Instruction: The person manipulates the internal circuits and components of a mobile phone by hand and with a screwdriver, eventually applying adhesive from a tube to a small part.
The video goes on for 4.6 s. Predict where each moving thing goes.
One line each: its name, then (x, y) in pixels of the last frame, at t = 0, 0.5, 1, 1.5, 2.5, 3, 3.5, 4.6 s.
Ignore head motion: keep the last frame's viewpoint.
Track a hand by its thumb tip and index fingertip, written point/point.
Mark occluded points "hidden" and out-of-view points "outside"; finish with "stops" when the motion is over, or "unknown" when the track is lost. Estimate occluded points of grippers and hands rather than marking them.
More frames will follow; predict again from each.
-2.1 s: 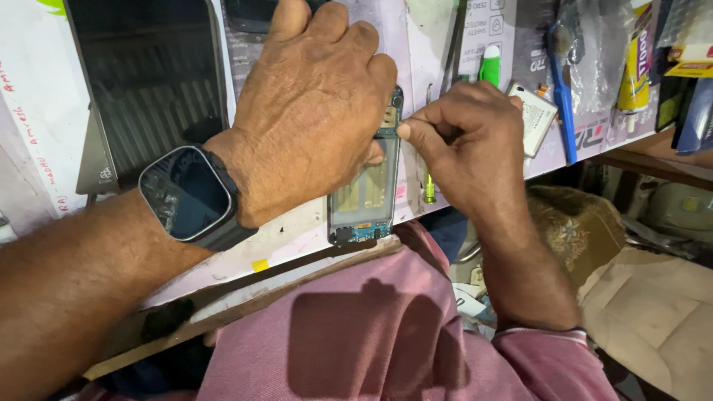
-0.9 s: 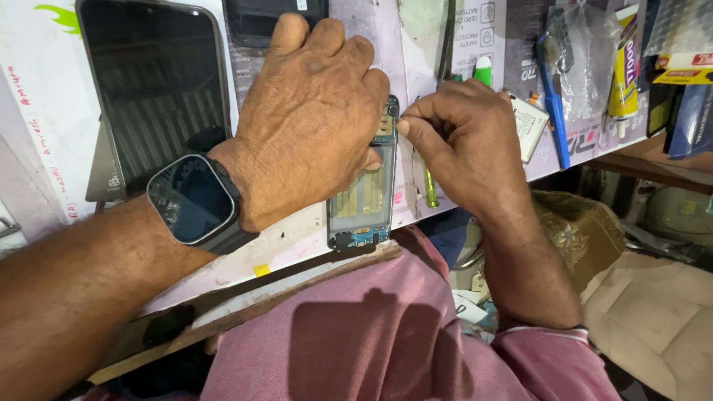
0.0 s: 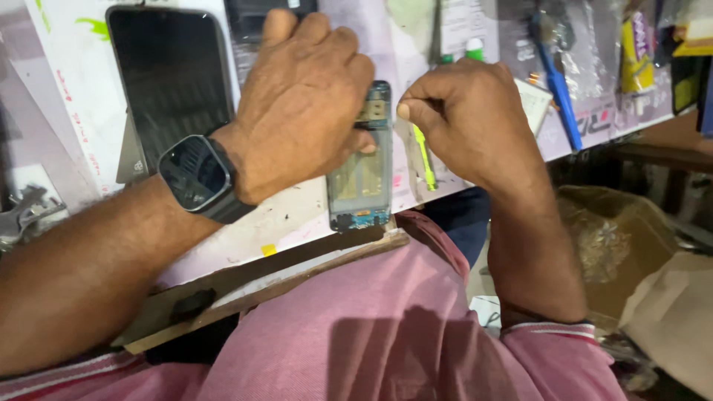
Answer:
opened phone with exposed circuit boards: (361, 159) (373, 163) (381, 149) (375, 127) (374, 127) (387, 99) (375, 127) (375, 127)
lime-green precision screwdriver: (422, 150) (422, 150) (422, 150) (467, 143) (492, 96) (491, 94) (520, 97) (558, 147)
left hand: (370, 146)/(352, 86) (376, 146)/(361, 86) (404, 199)/(354, 134) (380, 173)/(349, 115) (383, 139)/(375, 69) (385, 112)/(388, 73) (411, 128)/(415, 105) (419, 129)/(413, 125)
right hand: (401, 105)/(409, 100) (443, 176)/(450, 160) (421, 163)/(415, 144) (482, 177)/(458, 148) (482, 95)/(488, 89) (476, 91)/(484, 83) (573, 94)/(531, 99) (546, 152)/(583, 126)

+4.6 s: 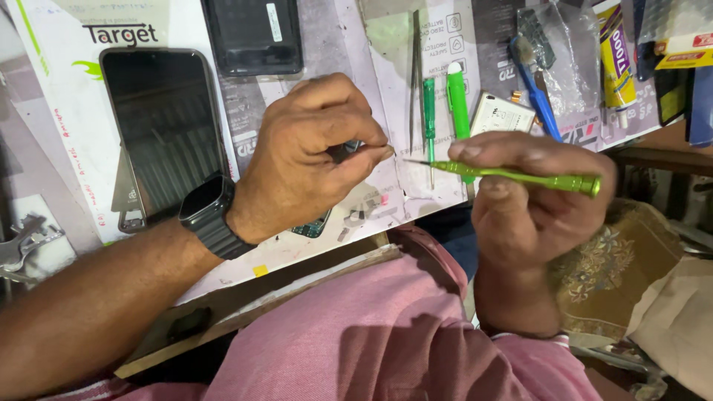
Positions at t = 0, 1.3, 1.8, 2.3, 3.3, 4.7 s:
opened phone with exposed circuit boards: (344, 150) (344, 150) (344, 150) (344, 150) (316, 164) (315, 167)
lime-green precision screwdriver: (504, 174) (485, 163) (482, 159) (473, 151) (420, 144) (415, 142)
left hand: (385, 153)/(378, 150) (391, 162)/(381, 157) (389, 156)/(376, 156) (376, 168)/(373, 128) (326, 130)/(297, 95) (326, 133)/(298, 91)
right hand: (505, 175)/(537, 149) (478, 159)/(569, 142) (468, 155)/(560, 136) (467, 152)/(553, 132) (420, 146)/(491, 122) (414, 145)/(474, 119)

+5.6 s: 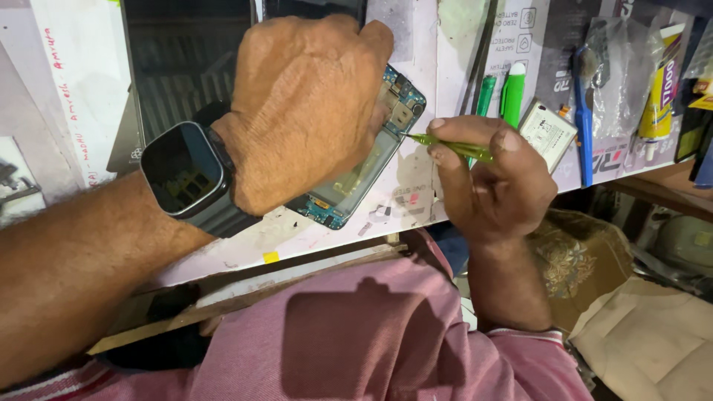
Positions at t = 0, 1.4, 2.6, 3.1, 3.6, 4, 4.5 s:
lime-green precision screwdriver: (451, 146) (435, 146) (447, 148) (455, 149) (455, 146) (448, 145) (439, 146)
right hand: (442, 146)/(507, 131) (447, 145)/(478, 132) (459, 143)/(483, 125) (449, 152)/(492, 120) (467, 138)/(487, 117) (458, 146)/(485, 127) (442, 139)/(478, 120)

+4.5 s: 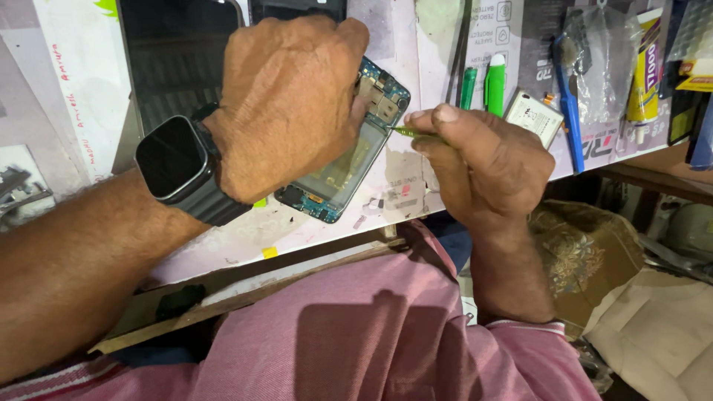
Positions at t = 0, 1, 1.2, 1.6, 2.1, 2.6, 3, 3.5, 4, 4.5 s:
lime-green precision screwdriver: (414, 133) (427, 136) (420, 135) (420, 134) (422, 134) (429, 133) (432, 139) (418, 137) (413, 137) (432, 139)
right hand: (420, 127)/(445, 103) (421, 133)/(440, 102) (429, 131)/(441, 107) (421, 131)/(441, 100) (415, 134)/(436, 105) (411, 137)/(432, 106) (421, 130)/(435, 100) (422, 133)/(420, 116) (423, 133)/(415, 114) (413, 136)/(422, 113)

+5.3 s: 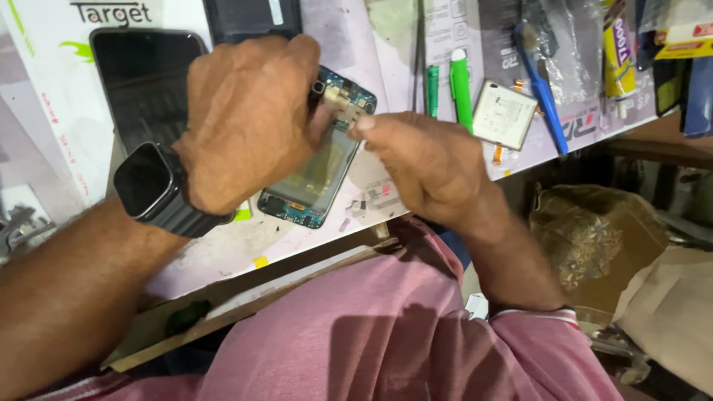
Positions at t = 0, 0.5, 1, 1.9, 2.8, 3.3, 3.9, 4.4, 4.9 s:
opened phone with exposed circuit boards: (323, 151) (333, 155) (359, 174) stops
lime-green precision screwdriver: (448, 141) (487, 142) (476, 136) (482, 130) stops
white phone battery: (505, 115) (505, 115) (505, 115) (505, 115) (505, 115) (505, 115) (505, 115) (505, 115) (493, 93)
left hand: (328, 107)/(301, 79) (339, 108)/(311, 84) (303, 60)/(292, 44) (282, 28)/outside unknown
right hand: (368, 143)/(371, 118) (469, 163)/(508, 153) (468, 148)/(481, 153) (399, 212)/(413, 214) (410, 195)/(421, 210) (413, 189)/(423, 194) (394, 195)/(409, 198) (398, 200)/(418, 202) (504, 125)/(516, 69)

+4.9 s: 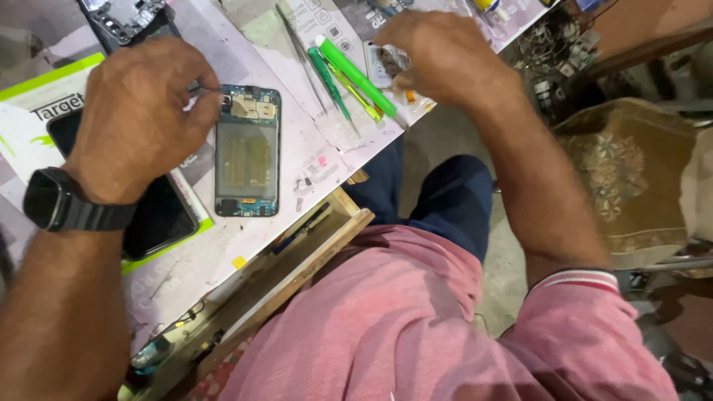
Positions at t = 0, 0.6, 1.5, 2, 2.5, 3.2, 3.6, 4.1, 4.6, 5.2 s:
white phone battery: (384, 65) (453, 43) (319, 119) (306, 108) (285, 130) (289, 153) (291, 156) (295, 155) (299, 149) (281, 161)
blue toothbrush: (449, 52) (449, 52) (449, 52) (449, 52) (449, 52) (418, 34) (414, 33) (425, 45) stops
yellow and purple T7000 glue tube: (486, 4) (486, 4) (486, 4) (486, 4) (486, 4) (486, 4) (486, 4) (486, 4) outside (471, 32)
left hand: (216, 92)/(210, 86) (195, 90)/(191, 82) (236, 107)/(238, 100) (258, 103)/(252, 94) (267, 132)/(276, 123) (275, 151)/(289, 129) (273, 149)/(288, 118) (274, 149)/(288, 123) (278, 144)/(290, 115) (266, 153)/(276, 131)
right hand: (398, 86)/(376, 36) (453, 38)/(455, 20) (346, 122)/(331, 81) (337, 124)/(336, 106) (322, 164)/(308, 150) (432, 34)/(434, 15) (417, 55)/(411, 41) (367, 131)/(362, 120) outside (464, 54)/(460, 50)

